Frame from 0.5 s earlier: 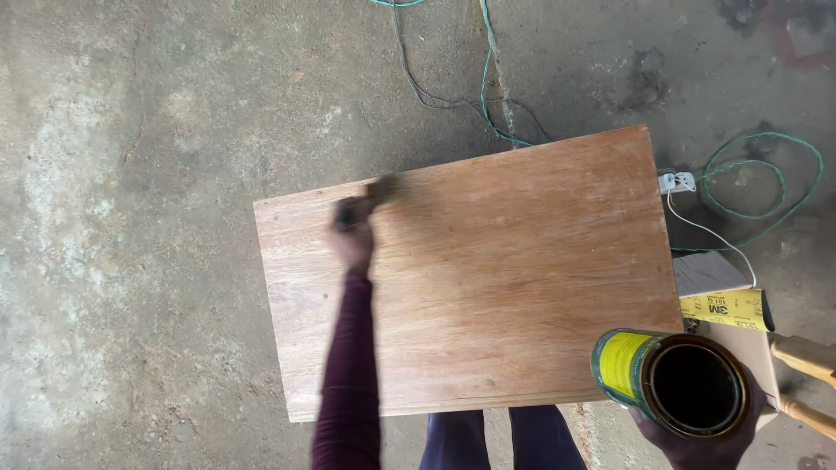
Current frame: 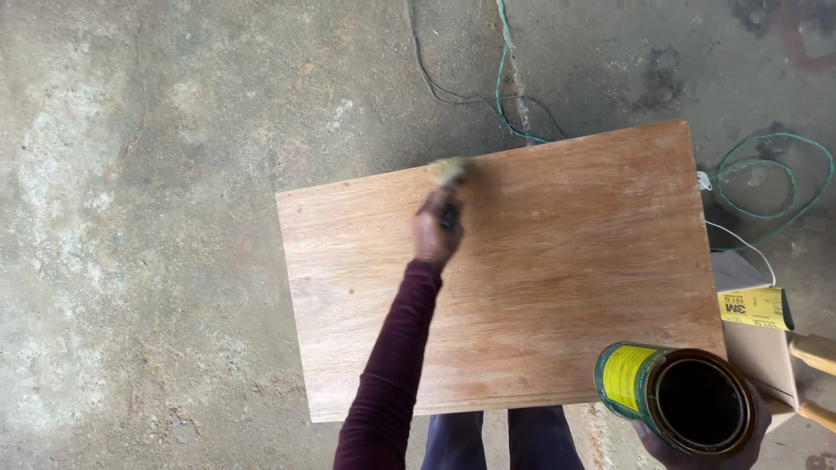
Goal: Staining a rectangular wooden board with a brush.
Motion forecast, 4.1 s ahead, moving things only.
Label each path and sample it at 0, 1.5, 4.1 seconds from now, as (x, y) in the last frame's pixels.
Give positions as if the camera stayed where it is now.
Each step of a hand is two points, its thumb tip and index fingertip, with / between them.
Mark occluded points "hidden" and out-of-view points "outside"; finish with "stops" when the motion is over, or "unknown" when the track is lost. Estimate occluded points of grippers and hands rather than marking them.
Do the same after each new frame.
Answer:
paintbrush with dark handle: (448, 191) (562, 207) (488, 373)
open stain can with yellow-green label: (677, 394) (795, 405) (746, 364)
left hand: (439, 204)/(438, 191) (574, 219)/(562, 194) (480, 396)/(483, 384)
right hand: (626, 415)/(720, 368) (758, 430)/outside outside

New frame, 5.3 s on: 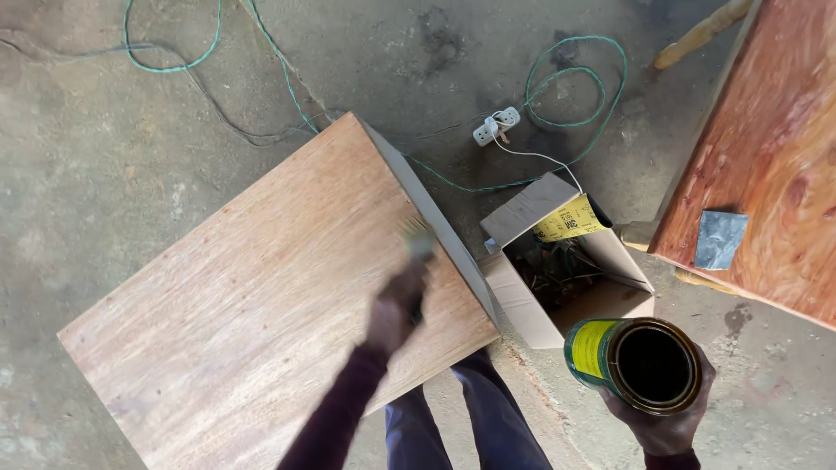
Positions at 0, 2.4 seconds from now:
paintbrush with dark handle: (417, 268) (291, 327)
open stain can with yellow-green label: (635, 362) (597, 385)
left hand: (416, 291)/(429, 266) (276, 340)/(281, 337)
right hand: (603, 391)/(682, 344) (572, 431)/(638, 372)

